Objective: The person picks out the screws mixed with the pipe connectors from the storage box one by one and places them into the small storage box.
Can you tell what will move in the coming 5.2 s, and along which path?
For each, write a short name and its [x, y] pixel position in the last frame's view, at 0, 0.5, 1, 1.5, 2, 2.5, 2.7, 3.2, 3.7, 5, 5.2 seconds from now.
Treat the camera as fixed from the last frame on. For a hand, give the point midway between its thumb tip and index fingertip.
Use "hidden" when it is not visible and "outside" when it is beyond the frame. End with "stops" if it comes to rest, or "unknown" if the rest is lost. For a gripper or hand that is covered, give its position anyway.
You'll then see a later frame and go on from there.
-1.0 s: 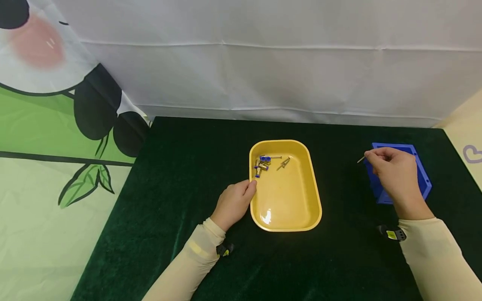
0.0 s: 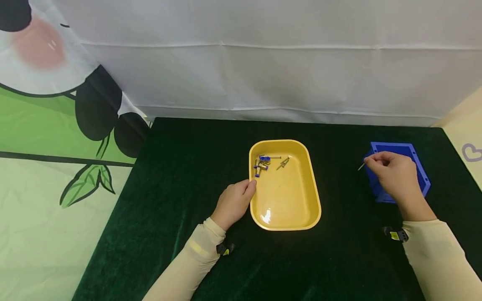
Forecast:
small metal screw: [361, 166] [358, 170] [358, 171] [358, 172] [351, 174] [351, 174] hidden hidden hidden hidden hidden
right hand: [359, 161] [356, 164] [355, 164] [355, 164] [354, 163] [347, 169] [342, 171] [343, 174] [351, 168] [355, 163] [326, 161]

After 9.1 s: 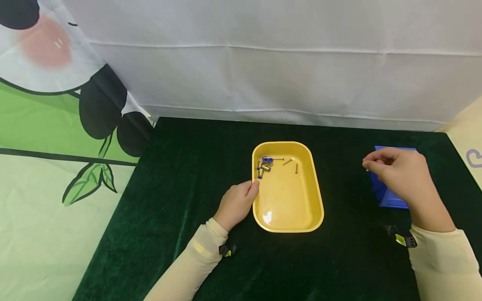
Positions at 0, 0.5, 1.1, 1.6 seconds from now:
small metal screw: [366, 167] [399, 176] [402, 180] hidden
right hand: [357, 161] [389, 168] [397, 175] [358, 166]

